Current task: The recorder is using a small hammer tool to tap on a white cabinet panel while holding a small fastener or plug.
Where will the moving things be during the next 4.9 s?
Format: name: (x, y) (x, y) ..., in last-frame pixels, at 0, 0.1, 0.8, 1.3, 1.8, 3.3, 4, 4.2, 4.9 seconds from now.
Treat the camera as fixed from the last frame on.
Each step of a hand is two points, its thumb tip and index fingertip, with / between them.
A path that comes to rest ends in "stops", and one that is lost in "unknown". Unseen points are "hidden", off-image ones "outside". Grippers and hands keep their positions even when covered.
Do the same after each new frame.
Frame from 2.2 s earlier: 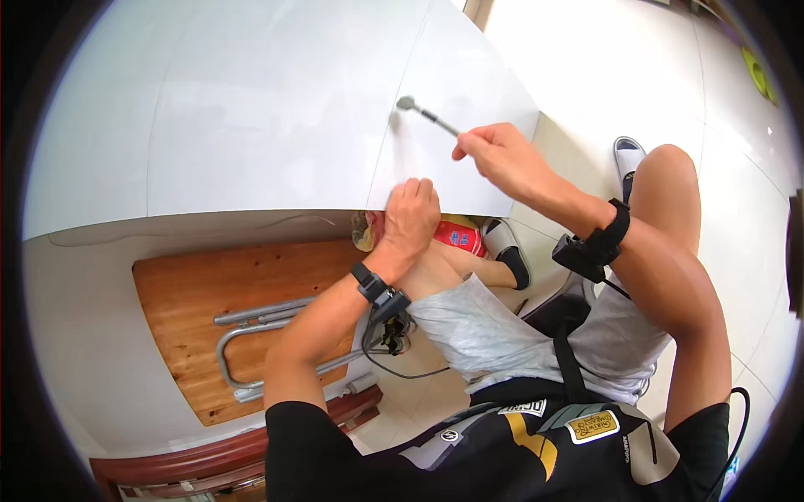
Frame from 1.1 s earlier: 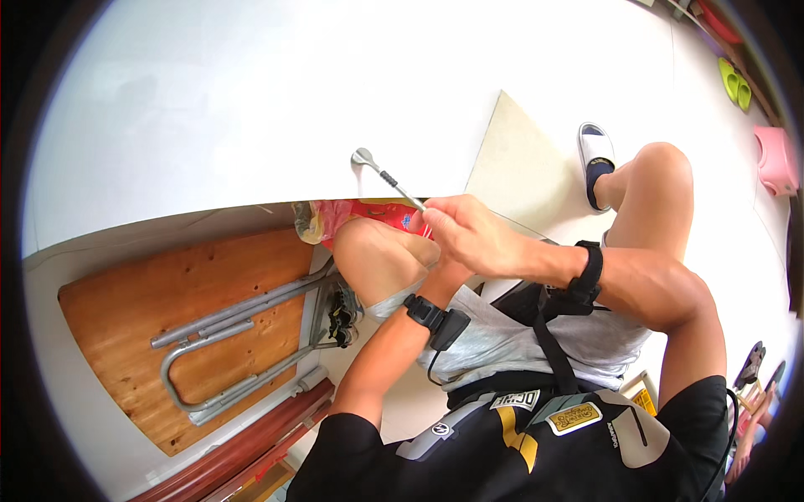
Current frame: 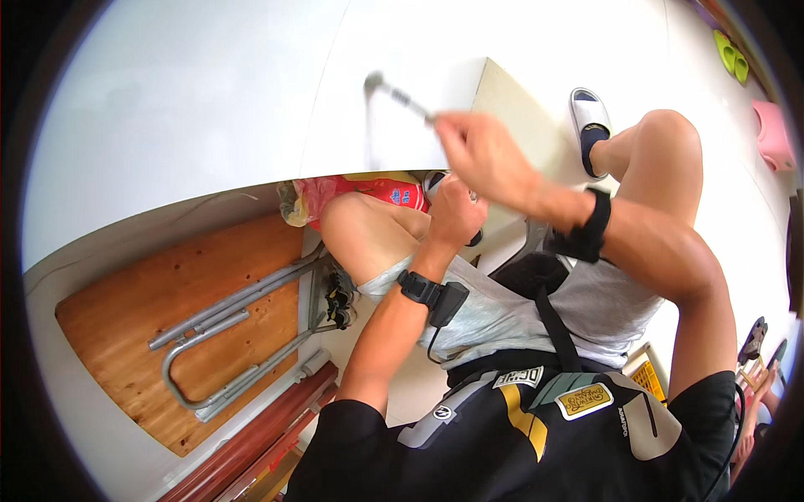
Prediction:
small gray long-handled tool with black band: (402, 98) (402, 82) (394, 119) outside outside (388, 15) (439, 7) (443, 3) (425, 31)
left hand: (482, 191)/(480, 182) (486, 192)/(484, 182) (477, 180)/(475, 164) (387, 51)/(388, 53) outside (518, 145)/(517, 143) (522, 155)/(521, 157) (524, 154)/(525, 150) (525, 152)/(524, 150)
right hand: (442, 131)/(445, 144) (442, 129)/(447, 141) (435, 139)/(443, 150) outside/(507, 9) outside/(504, 12) (437, 31)/(418, 8) (456, 26)/(449, 12) (462, 38)/(454, 34) (462, 63)/(448, 45)

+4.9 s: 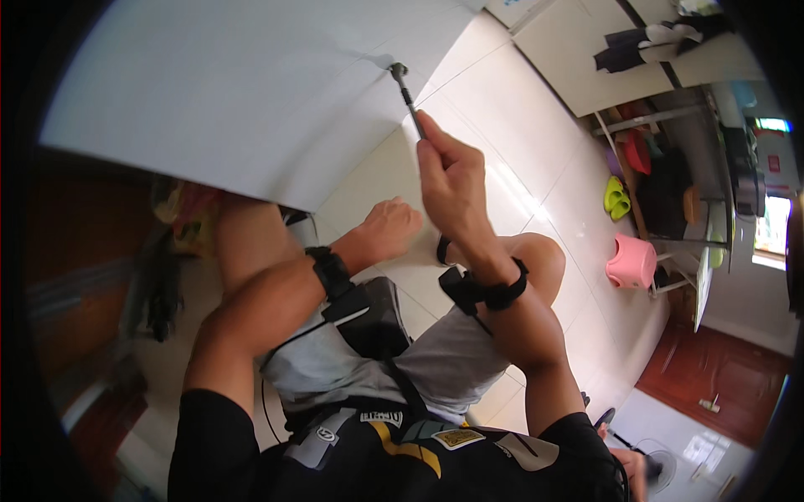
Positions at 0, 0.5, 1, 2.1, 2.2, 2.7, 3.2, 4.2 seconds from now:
small gray long-handled tool with black band: (407, 98) (403, 105) (393, 103) (358, 137) (358, 144) (384, 149) (389, 152) (398, 157)
left hand: (402, 229)/(401, 227) (402, 231)/(404, 227) (410, 227)/(416, 224) (416, 229)/(427, 209) (418, 225)/(428, 205) (417, 221)/(427, 200) (392, 220)/(408, 213) (399, 223)/(406, 213)
right hand: (417, 145)/(412, 120) (414, 152)/(408, 126) (408, 164)/(402, 128) (382, 191)/(373, 159) (382, 186)/(374, 156) (387, 170)/(378, 140) (412, 142)/(399, 130) (409, 158)/(397, 149)

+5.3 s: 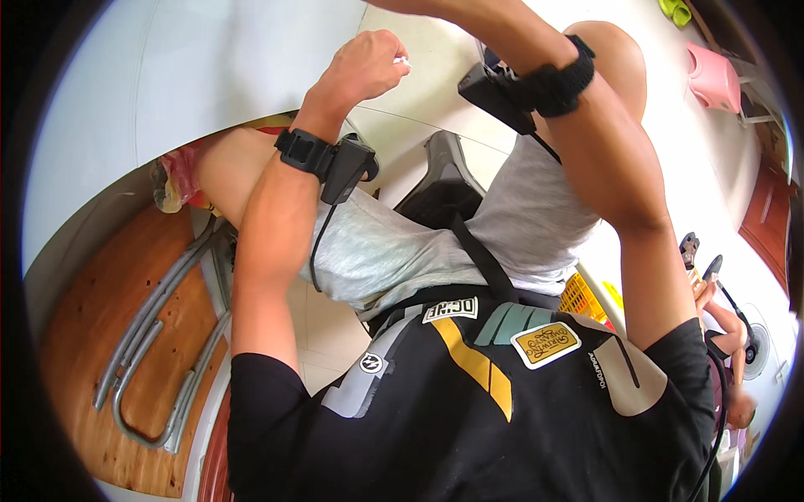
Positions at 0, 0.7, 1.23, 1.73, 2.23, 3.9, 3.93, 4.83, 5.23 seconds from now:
small white crumpled wad: (401, 60) (363, 22) (345, 15) (350, 7) (355, 7) (384, 57) (383, 56) hidden hidden
left hand: (401, 63)/(398, 59) (359, 14)/(364, 21) (339, 0)/(341, 7) outside/(345, 2) outside/(352, 2) (384, 36)/(375, 26) (385, 38)/(375, 27) (382, 33)/(359, 4) (386, 36)/(371, 2)
right hand: outside outside outside outside outside outside outside (321, 12)/(313, 7) outside

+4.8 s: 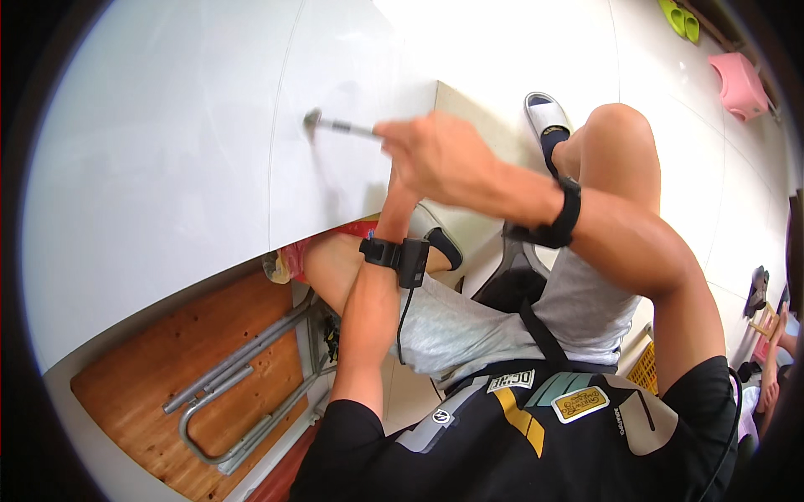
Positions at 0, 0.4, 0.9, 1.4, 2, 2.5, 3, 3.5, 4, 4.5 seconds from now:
small gray long-handled tool with black band: (343, 127) (344, 93) (323, 125) (328, 124) (331, 155) (330, 109) (337, 128) (354, 164) (358, 163) (350, 152)
left hand: (446, 143)/(423, 117) (448, 149)/(430, 121) (441, 144)/(441, 143) (437, 146)/(433, 143) (446, 160)/(439, 152) (449, 144)/(442, 138) (450, 152)/(441, 142) (449, 158)/(440, 150) stops
right hand: (392, 145)/(385, 138) (384, 122)/(385, 116) (377, 151)/(363, 143) (381, 146)/(379, 138) (387, 172)/(386, 166) (374, 142)/(370, 139) (384, 160)/(386, 154) (407, 185)/(402, 174) (398, 189)/(405, 182) (399, 175)/(400, 170)

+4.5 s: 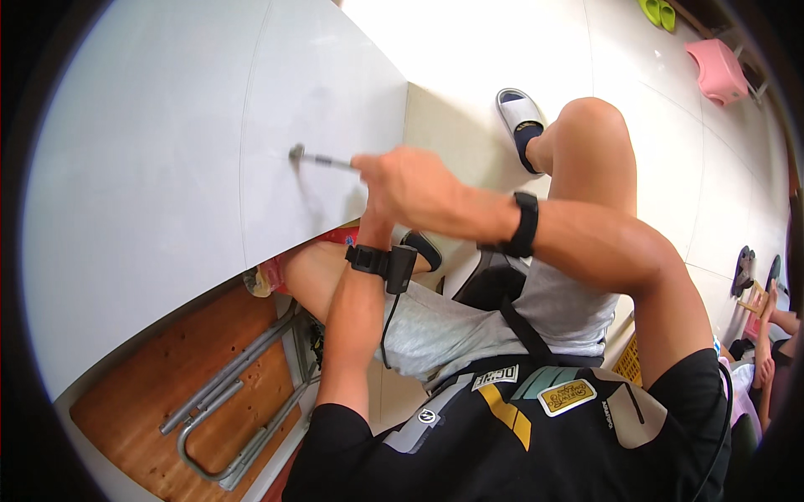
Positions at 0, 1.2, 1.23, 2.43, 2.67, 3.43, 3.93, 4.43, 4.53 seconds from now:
small gray long-handled tool with black band: (324, 161) (304, 134) (301, 159) (317, 158) (315, 224) (338, 120) (330, 193) (329, 72) (333, 68)
small white crumpled wad: hidden hidden hidden hidden hidden hidden hidden (325, 138) (285, 134)
left hand: (422, 158)/(413, 154) (431, 155)/(423, 154) (431, 162)/(423, 161) (440, 158)/(433, 162) (440, 168)/(428, 167) (430, 156)/(433, 152) (433, 153)/(431, 150) (329, 146)/(316, 134) (286, 146)/(274, 139)
right hand: (374, 181)/(374, 176) (363, 150)/(356, 141) (362, 174)/(356, 165) (368, 177)/(355, 159) (361, 222)/(341, 207) (380, 156)/(365, 140) (368, 189)/(359, 172) (365, 106)/(363, 116) (367, 101)/(364, 112)

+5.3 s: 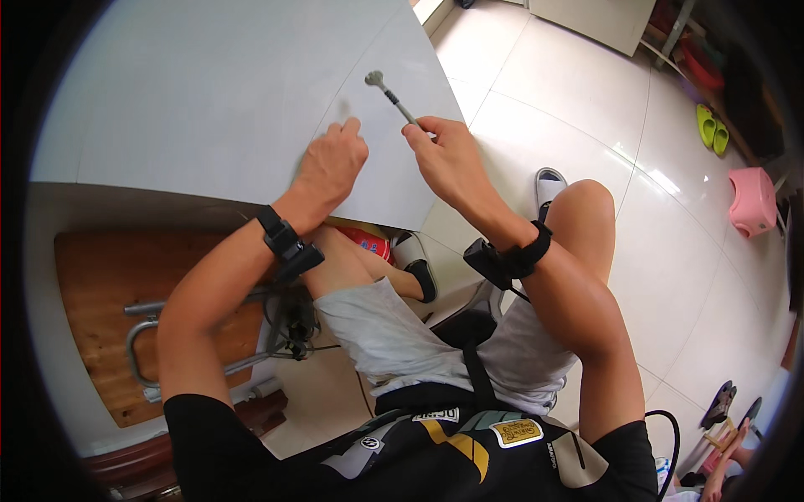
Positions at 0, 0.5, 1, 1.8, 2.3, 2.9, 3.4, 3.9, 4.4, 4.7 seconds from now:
small gray long-handled tool with black band: (392, 98) (390, 111) (367, 121) (394, 89) (392, 91) (376, 93) (399, 85) (338, 146) (368, 102) (352, 128)
small white crumpled wad: hidden hidden hidden (326, 103) (322, 115) (317, 130) (334, 168) (349, 202) (363, 232) (361, 233)
left hand: (342, 141)/(342, 144) (348, 126)/(342, 125) (328, 122)/(323, 128) (321, 107)/(324, 97) (354, 159)/(353, 163) (313, 132)/(315, 125) (354, 86)/(354, 89) (350, 213)/(346, 215) (366, 237)/(364, 229) (364, 236)/(359, 230)
right hand: (413, 127)/(413, 147) (416, 137)/(417, 160) (399, 148)/(399, 158) (405, 120)/(407, 131) (413, 118)/(408, 136) (381, 128)/(378, 147) (406, 114)/(398, 123) (370, 162)/(368, 182) (385, 136)/(386, 157) (368, 168)/(376, 182)

